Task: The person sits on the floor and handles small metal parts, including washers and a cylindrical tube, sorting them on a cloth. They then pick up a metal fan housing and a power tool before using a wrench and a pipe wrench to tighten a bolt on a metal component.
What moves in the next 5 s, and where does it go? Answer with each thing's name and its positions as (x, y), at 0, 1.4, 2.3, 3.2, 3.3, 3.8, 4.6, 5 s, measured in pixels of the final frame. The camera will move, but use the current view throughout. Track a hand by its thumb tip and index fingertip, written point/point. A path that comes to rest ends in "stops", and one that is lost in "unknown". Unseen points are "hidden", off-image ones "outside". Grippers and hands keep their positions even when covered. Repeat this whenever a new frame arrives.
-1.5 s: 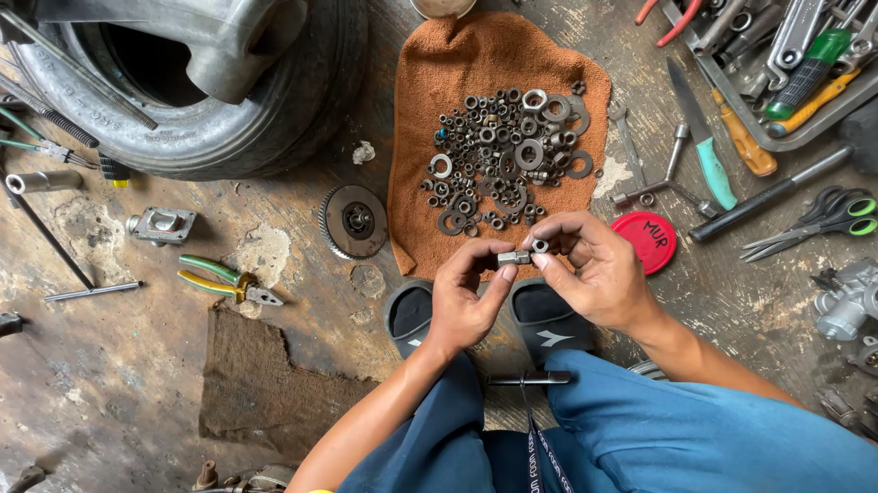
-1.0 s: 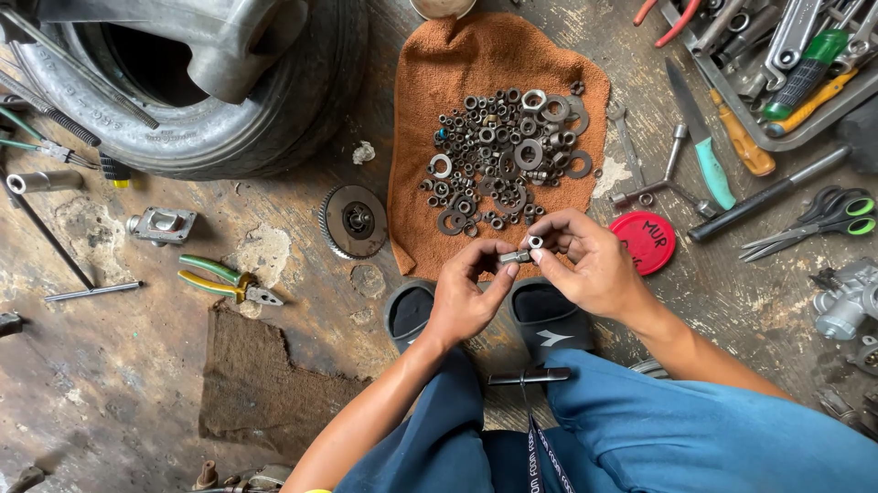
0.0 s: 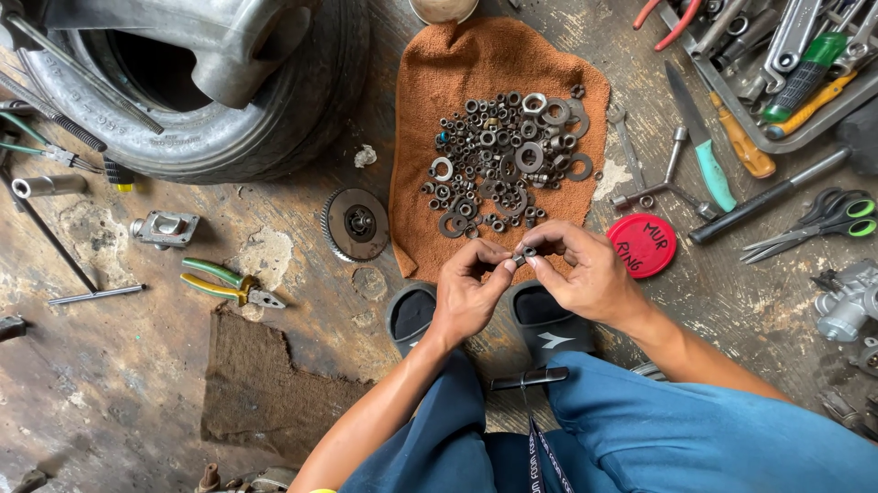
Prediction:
long steel hex coupling nut: (514, 260) (513, 254) (509, 251) (457, 261) (451, 261) (468, 272) (486, 277) (491, 269)
small steel nut: (530, 253) (530, 242) (527, 247) (483, 267) (476, 265) (490, 275) (502, 277) hidden
left hand: (511, 266)/(506, 261) (518, 261)/(514, 246) (515, 260)/(512, 242) (472, 267)/(459, 261) (465, 268)/(452, 262) (479, 280)/(469, 271) (496, 284)/(503, 267) (493, 276)/(493, 267)
right hand: (534, 261)/(530, 245) (537, 257)/(528, 235) (536, 257)/(526, 240) (479, 282)/(473, 260) (470, 283)/(465, 260) (483, 295)/(480, 273) (505, 291)/(502, 271) (513, 259)/(512, 250)

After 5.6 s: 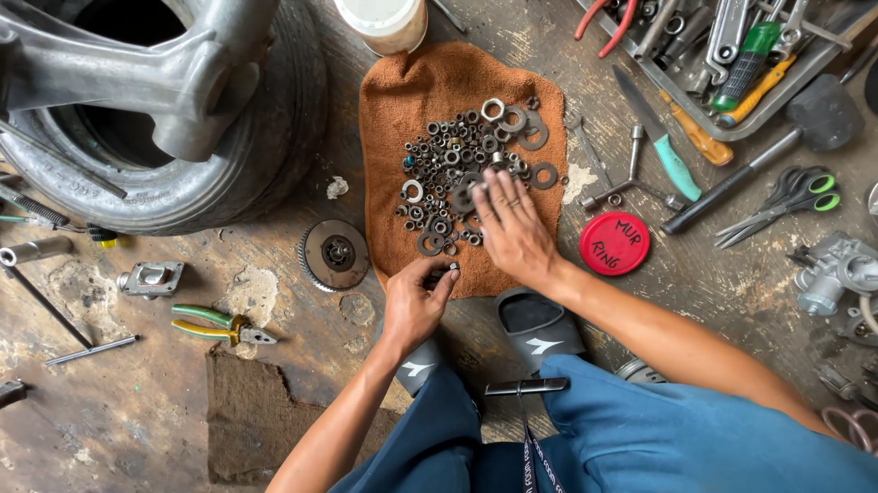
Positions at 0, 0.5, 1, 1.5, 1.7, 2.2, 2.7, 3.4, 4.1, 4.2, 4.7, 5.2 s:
left hand: (455, 272)/(453, 265) (454, 273)/(453, 264) (442, 266)/(448, 275) (455, 251)/(471, 271) (458, 257)/(471, 259) outside unknown
right hand: (485, 221)/(476, 184) (493, 258)/(482, 226) (507, 254)/(501, 240) (512, 256)/(504, 246) (517, 234)/(505, 224) outside unknown

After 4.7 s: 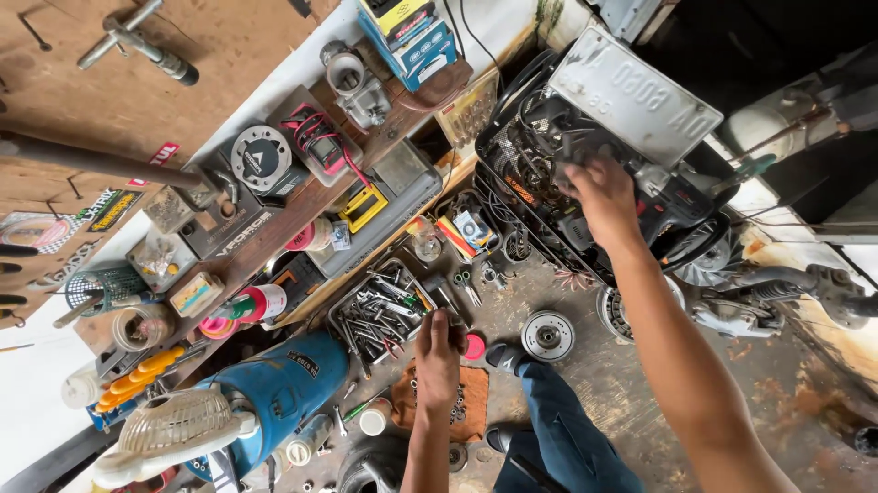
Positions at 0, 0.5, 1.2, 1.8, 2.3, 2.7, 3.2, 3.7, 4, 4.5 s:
long steel hex coupling nut: (467, 346) (490, 396) outside outside outside hidden hidden hidden hidden hidden
flat metal bracket with tube: (567, 177) (576, 368) outside outside outside (518, 419) (525, 318) (508, 199) hidden hidden
left hand: (437, 314)/(459, 324) (514, 404)/(515, 390) outside outside outside (429, 452)/(446, 432) (456, 364)/(478, 362) (465, 315)/(486, 320) (475, 305)/(493, 310) (498, 304)/(512, 302)
right hand: (567, 169)/(569, 163) (581, 410)/(586, 340) outside outside outside (516, 457)/(511, 411) (522, 333)/(526, 313) (500, 207)/(507, 194) (480, 190)/(491, 177) (511, 311)/(498, 306)

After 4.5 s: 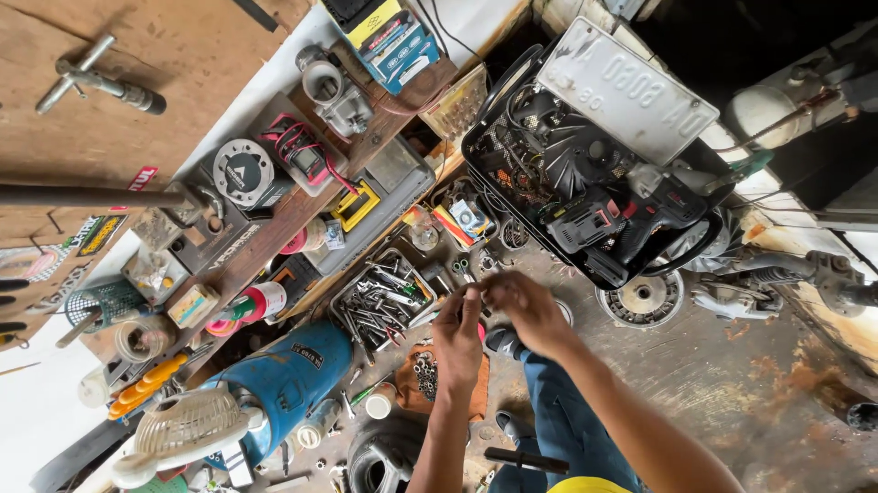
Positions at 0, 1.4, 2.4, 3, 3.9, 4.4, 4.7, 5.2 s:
long steel hex coupling nut: hidden (474, 433) outside outside outside outside outside outside
dark cylindrical metal tube: hidden (499, 424) outside outside outside outside outside outside
left hand: (473, 286)/(490, 284) (482, 431)/(478, 411) outside outside outside outside outside outside
right hand: (488, 294)/(478, 289) (496, 440)/(493, 418) outside outside outside outside outside outside

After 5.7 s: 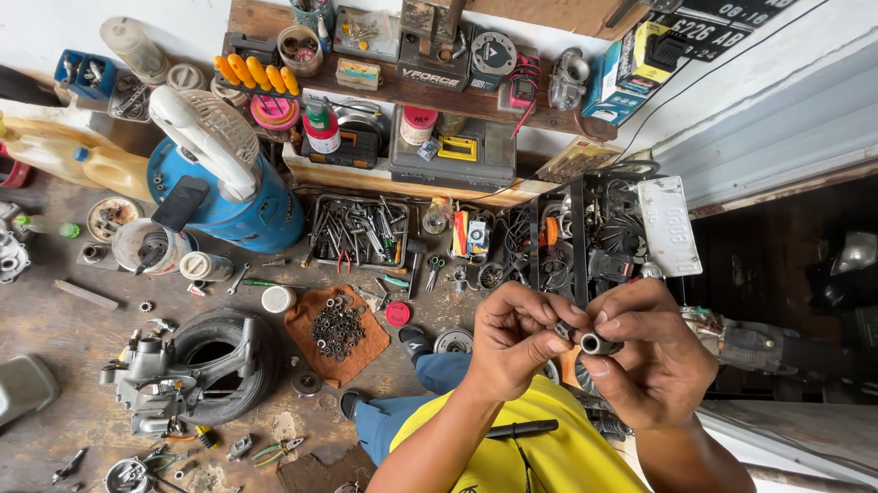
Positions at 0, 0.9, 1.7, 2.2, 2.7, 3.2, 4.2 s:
long steel hex coupling nut: (564, 330) (466, 340) (449, 341) (451, 347) (452, 351) (456, 351) (450, 357)
dark cylindrical metal tube: (598, 344) (490, 345) (469, 344) (471, 348) (472, 355) (474, 363) (466, 376)
left hand: (564, 345)/(540, 321) (469, 358)/(444, 338) (458, 352)/(445, 326) (456, 360)/(440, 336) (456, 363)/(440, 345) (461, 362)/(443, 343) (456, 364)/(439, 350)
right hand: (594, 361)/(610, 330) (493, 361)/(492, 328) (471, 359)/(452, 329) (472, 362)/(458, 331) (469, 374)/(472, 331) (469, 371)/(471, 347) (468, 379)/(472, 368)

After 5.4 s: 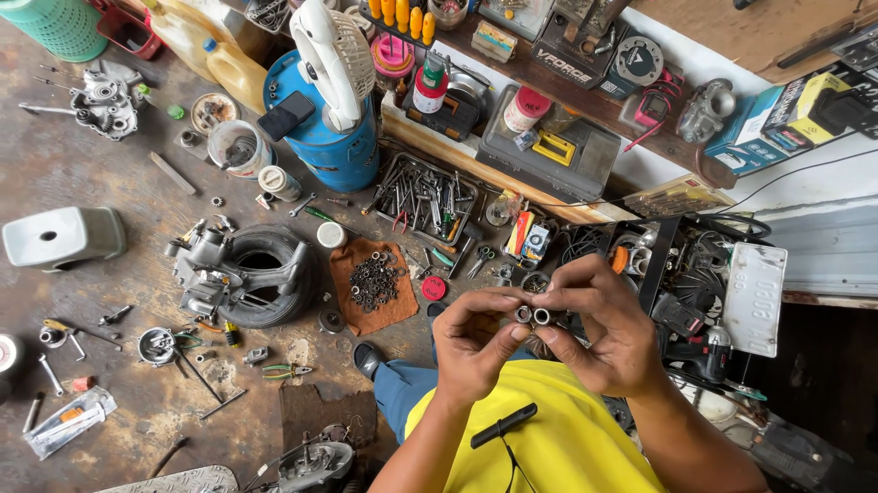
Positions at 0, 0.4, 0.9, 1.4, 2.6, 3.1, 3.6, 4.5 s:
long steel hex coupling nut: (523, 314) (522, 315) (511, 308) (508, 306) (476, 310) (475, 318) (479, 320) (503, 332)
dark cylindrical metal tube: (546, 316) (545, 315) (544, 306) (542, 304) (504, 308) (503, 317) (504, 324) (531, 343)
left hand: (527, 328)/(515, 305) (530, 329)/(514, 305) (520, 321)/(509, 295) (520, 317)/(501, 297) (485, 320)/(481, 303) (481, 324)/(480, 313) (486, 324)/(487, 322) (498, 337)/(500, 331)
right hand: (544, 326)/(536, 301) (540, 328)/(537, 299) (540, 322)/(558, 291) (536, 318)/(563, 288) (502, 318)/(495, 302) (497, 327)/(494, 314) (498, 333)/(496, 318) (526, 349)/(525, 334)

